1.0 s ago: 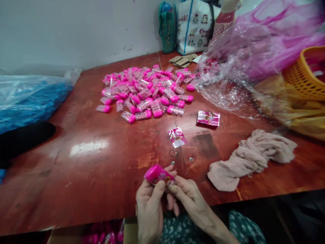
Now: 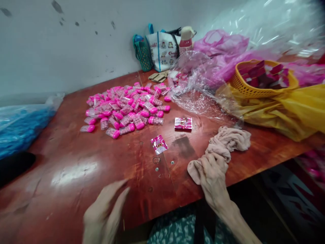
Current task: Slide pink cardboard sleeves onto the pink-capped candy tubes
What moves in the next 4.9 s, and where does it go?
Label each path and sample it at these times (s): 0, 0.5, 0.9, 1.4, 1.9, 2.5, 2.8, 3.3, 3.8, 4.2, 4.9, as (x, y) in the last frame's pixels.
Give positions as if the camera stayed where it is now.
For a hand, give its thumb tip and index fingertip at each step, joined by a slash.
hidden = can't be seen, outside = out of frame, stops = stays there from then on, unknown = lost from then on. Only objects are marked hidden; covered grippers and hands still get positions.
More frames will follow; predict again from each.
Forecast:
pink printed sleeve: (159, 144) (161, 145) (170, 158) (198, 145) (210, 145) (182, 160) (179, 168) (178, 166) (172, 167) (149, 159) (143, 156)
beige cloth: (221, 149) (224, 148) (230, 148) (226, 148) (226, 145) (223, 148) stops
left hand: (127, 190)/(126, 181) (160, 145)/(159, 145) (167, 156)/(167, 157) (185, 159)/(186, 150) (204, 167)/(205, 171) (180, 156)/(180, 155) (180, 157)/(179, 162) (177, 166)/(174, 164) (169, 167)/(170, 170) (145, 157)/(143, 159) (139, 153)/(140, 152)
right hand: (200, 161)/(197, 167) (199, 159)/(197, 166) (178, 167)/(180, 152) (206, 148)/(202, 164) (215, 152)/(212, 162) (183, 168)/(184, 159) (183, 164)/(185, 179) (184, 164)/(185, 179) (172, 171)/(175, 175) (152, 156)/(155, 164) (146, 153)/(150, 164)

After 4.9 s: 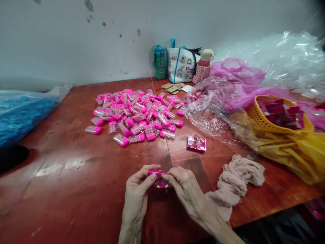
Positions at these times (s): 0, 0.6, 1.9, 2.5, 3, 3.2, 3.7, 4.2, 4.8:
pink printed sleeve: (160, 179) (141, 175) (167, 166) (181, 173) (182, 177) (181, 178) (182, 178) (177, 177) (178, 179)
pink-capped candy tube: (168, 134) (167, 134) (197, 174) (204, 170) stops
left hand: (157, 176)/(158, 174) (134, 168)/(132, 168) (165, 165)/(159, 162) (170, 166)/(175, 167) (177, 171)/(181, 171) (177, 173)/(179, 171) (179, 174)/(182, 169) (176, 175)/(179, 171) (174, 172)/(176, 172)
right hand: (164, 176)/(166, 188) (166, 135)/(167, 135) (200, 172)/(196, 168) (194, 177)/(187, 179) (191, 177)/(186, 191) (189, 177)/(186, 186) (196, 181)/(187, 181) (185, 182)/(177, 180) (185, 179)/(184, 188)

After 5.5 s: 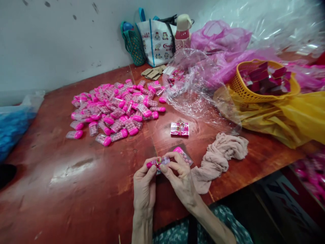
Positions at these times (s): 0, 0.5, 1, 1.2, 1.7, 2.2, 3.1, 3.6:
pink printed sleeve: (158, 164) (157, 165) (159, 164) (159, 164) (157, 160) (157, 153) (162, 151) (160, 155)
pink-capped candy tube: (183, 156) (183, 157) (186, 159) (182, 163) (178, 166) (177, 165) (176, 167) (176, 173)
left hand: (157, 166)/(158, 160) (148, 164)/(148, 162) (152, 165)/(153, 159) (156, 166)/(155, 160) (158, 162)/(153, 154) (163, 156)/(165, 152) (167, 162)/(176, 158) (169, 167)/(180, 162)
right hand: (163, 166)/(159, 170) (178, 160)/(181, 151) (184, 161)/(183, 156) (180, 167)/(178, 163) (175, 170)/(175, 164) (175, 171)/(176, 163) (173, 174)/(170, 171) (171, 178)/(167, 175)

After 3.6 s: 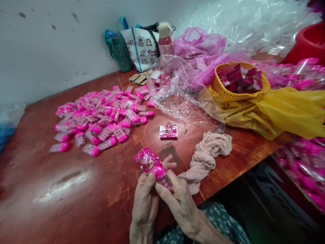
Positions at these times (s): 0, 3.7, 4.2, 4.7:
pink printed sleeve: (147, 161) (149, 164) (157, 169) (165, 160)
pink-capped candy tube: (162, 177) (148, 183) (154, 187) (159, 178)
left hand: (155, 172)/(166, 166) (143, 169)/(147, 182) (149, 174)/(152, 180) (163, 178)/(163, 179)

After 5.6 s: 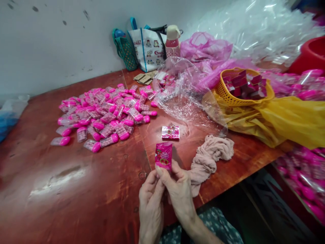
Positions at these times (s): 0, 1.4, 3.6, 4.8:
pink printed sleeve: (164, 155) (162, 152) (146, 161) (151, 156)
pink-capped candy tube: (162, 172) (162, 169) (155, 176) (157, 174)
left hand: (167, 177)/(166, 171) (163, 174)/(163, 170) (150, 183)/(149, 172) (150, 178)/(151, 173)
right hand: (160, 168)/(159, 171) (161, 170)/(157, 166) (161, 180)/(155, 190) unknown

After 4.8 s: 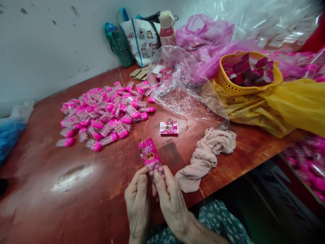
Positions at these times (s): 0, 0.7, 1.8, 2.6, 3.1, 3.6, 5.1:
pink printed sleeve: (149, 153) (154, 154) (163, 152) (169, 156) (165, 159) (162, 163) (153, 172)
pink-capped candy tube: (155, 170) (158, 170) (167, 171) (168, 171) (165, 171) (161, 171) (152, 172)
left hand: (148, 175)/(149, 169) (156, 174)/(154, 171) (165, 173)/(163, 169) (174, 179)/(171, 175) (169, 181)/(167, 174) (162, 177)/(155, 165) (154, 175)/(151, 163)

